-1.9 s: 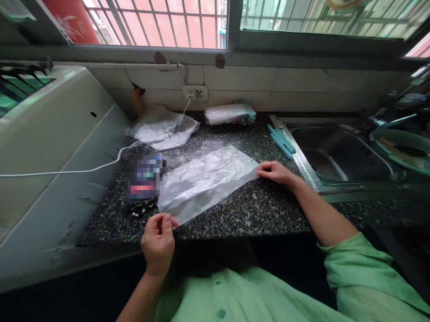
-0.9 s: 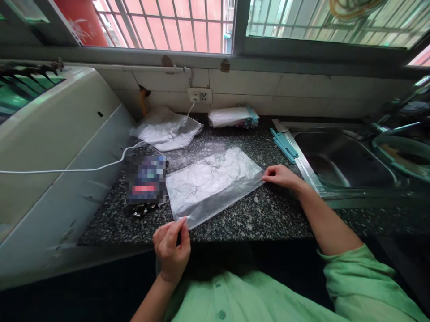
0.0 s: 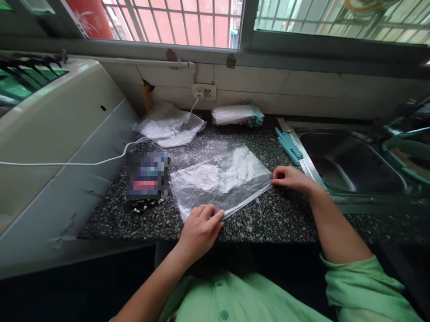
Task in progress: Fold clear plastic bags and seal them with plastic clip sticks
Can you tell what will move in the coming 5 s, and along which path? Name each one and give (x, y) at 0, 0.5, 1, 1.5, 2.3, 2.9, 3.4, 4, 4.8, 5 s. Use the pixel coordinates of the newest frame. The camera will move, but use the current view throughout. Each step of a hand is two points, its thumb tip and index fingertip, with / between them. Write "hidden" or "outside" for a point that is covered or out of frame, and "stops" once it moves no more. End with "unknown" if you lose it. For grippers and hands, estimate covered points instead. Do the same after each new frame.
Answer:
clear plastic bag: (220, 184) (222, 187) (224, 187) (224, 185) (229, 169) (226, 173) (230, 164) (229, 173) (229, 162) (228, 186)
left hand: (221, 219)/(224, 212) (231, 204)/(234, 197) (233, 184)/(232, 185) (212, 167)/(207, 158) (208, 154)/(204, 150) (211, 157)/(208, 159) (208, 155)/(204, 159) (206, 154)/(197, 142) (186, 182)/(190, 182) (199, 206)/(204, 209)
right hand: (271, 182)/(275, 182) (271, 173)/(276, 182) (260, 156)/(261, 157) (250, 171)/(259, 181) (255, 162)/(257, 160) (253, 164)/(254, 167) (258, 158)/(261, 161) (260, 157)/(260, 158) (274, 176)/(275, 173) (264, 203)/(255, 204)

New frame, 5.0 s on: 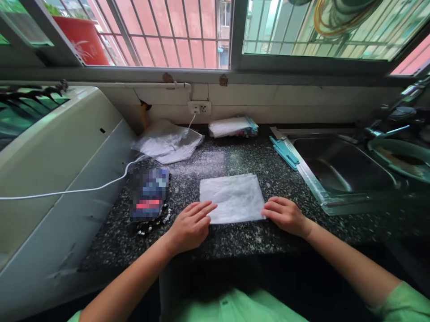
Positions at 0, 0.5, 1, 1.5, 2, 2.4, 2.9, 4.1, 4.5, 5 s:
clear plastic bag: (232, 199) (233, 197) (230, 200) (230, 199) (224, 191) (235, 191) (230, 183) (228, 194) (230, 195) (239, 207)
left hand: (205, 222)/(211, 225) (207, 224)/(214, 227) (229, 207)/(232, 196) (234, 215)/(231, 201) (226, 209)/(225, 212) (217, 217)/(220, 184) (210, 197)/(215, 196) (231, 177)/(229, 169) (230, 188)/(226, 181) (234, 195)/(232, 188)
right hand: (269, 211)/(261, 213) (265, 206)/(254, 199) (256, 192)/(247, 193) (253, 177)/(245, 176) (257, 190)/(247, 180) (260, 181)/(255, 181) (256, 184)/(252, 186) (245, 176)/(243, 174) (247, 173)/(250, 175) (241, 174)/(245, 178)

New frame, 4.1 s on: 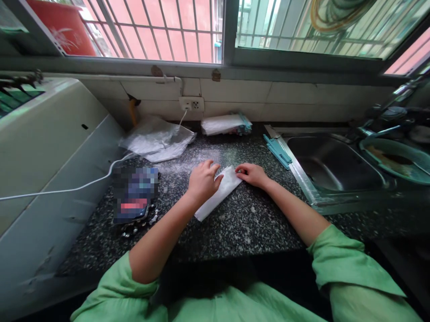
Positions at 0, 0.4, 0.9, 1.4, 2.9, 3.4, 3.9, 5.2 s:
clear plastic bag: (219, 193) (221, 194) (229, 206) (228, 202) (216, 195) (215, 188) (216, 187) (219, 193)
left hand: (222, 176)/(220, 168) (221, 188)/(217, 181) (225, 194)/(224, 188) (218, 177)/(208, 161) (224, 179)/(220, 177) (218, 171)/(215, 176) (220, 178)/(217, 179) (218, 184)/(219, 183)
right hand: (237, 175)/(235, 173) (239, 172)/(242, 174) (233, 173)/(237, 177) (229, 171)/(230, 173) (224, 176)/(229, 182) (219, 187)/(221, 191) (220, 188)/(222, 192) (222, 185)/(223, 188)

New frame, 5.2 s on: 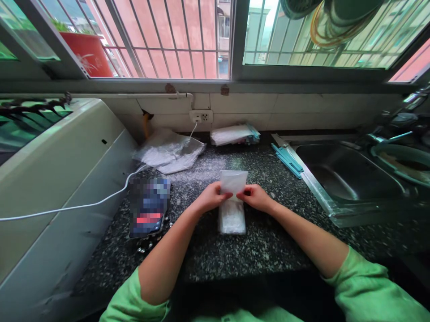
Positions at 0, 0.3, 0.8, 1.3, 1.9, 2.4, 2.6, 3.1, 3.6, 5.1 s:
clear plastic bag: (232, 204) (230, 215) (225, 217) (221, 217) (212, 222) (212, 225) (212, 228) (214, 227) (214, 226) (213, 224)
teal plastic clip stick: hidden hidden (287, 160) (285, 161) (248, 170) (225, 186) (222, 190) (222, 189) (221, 189) (225, 189)
left hand: (231, 195)/(231, 193) (236, 196)/(235, 195) (233, 188)/(230, 191) (225, 193)/(226, 190) (222, 190)/(218, 193) (222, 191)/(217, 197) (222, 195)/(217, 198) (220, 196)/(220, 198) (220, 188)/(220, 194) (208, 178)/(210, 190)
right hand: (235, 196)/(236, 199) (241, 186)/(246, 193) (291, 166)/(294, 165) (289, 170)/(293, 171) (256, 175)/(258, 176) (239, 192)/(240, 190) (236, 196)/(238, 192) (236, 196)/(237, 193) (235, 199)/(237, 193) (239, 193)/(240, 191)

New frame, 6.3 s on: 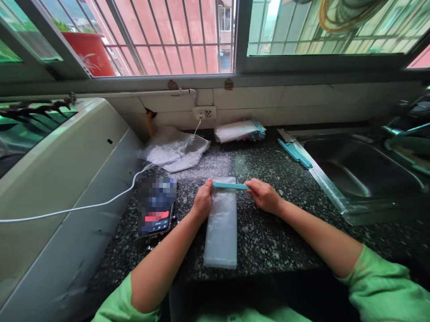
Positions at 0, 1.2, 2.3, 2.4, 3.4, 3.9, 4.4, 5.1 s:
teal plastic clip stick: (230, 186) (237, 181) (255, 178) (256, 178) (259, 176) (258, 177) (254, 179) (259, 176)
left hand: (215, 177)/(218, 189) (213, 176)/(218, 187) (205, 175)/(212, 177) (205, 175)/(211, 177) (202, 173)/(207, 176) (203, 175)/(208, 178) (206, 171)/(208, 182) (220, 187)/(220, 185)
right hand: (247, 190)/(241, 188) (252, 185)/(247, 182) (262, 179)/(257, 176) (263, 179)/(258, 175) (266, 177)/(263, 172) (263, 178)/(261, 174) (254, 182)/(254, 177) (255, 178)/(256, 176)

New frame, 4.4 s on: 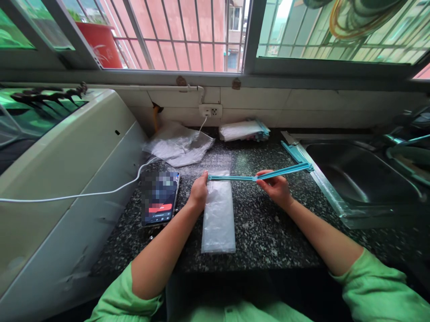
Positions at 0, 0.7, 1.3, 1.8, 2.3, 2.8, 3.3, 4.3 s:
clear plastic bag: (218, 213) (222, 212) (226, 215) (226, 215) (226, 214) (225, 214) (226, 216) (228, 220)
teal plastic clip stick: (257, 178) (261, 175) (255, 181) (253, 185) (254, 184) (252, 183) (247, 183) (227, 182)
left hand: (210, 167)/(211, 178) (223, 183)/(223, 182) (233, 189)/(232, 187) (230, 183)/(231, 186) (228, 182)/(227, 184) (227, 182)/(226, 185) (231, 184)/(229, 186) (232, 188)/(230, 188)
right hand: (256, 181)/(256, 176) (258, 177)/(258, 175) (252, 183)/(253, 181) (249, 186)/(250, 184) (250, 186)/(250, 182) (253, 185)/(252, 182) (253, 187)/(252, 180) (248, 190)/(242, 185)

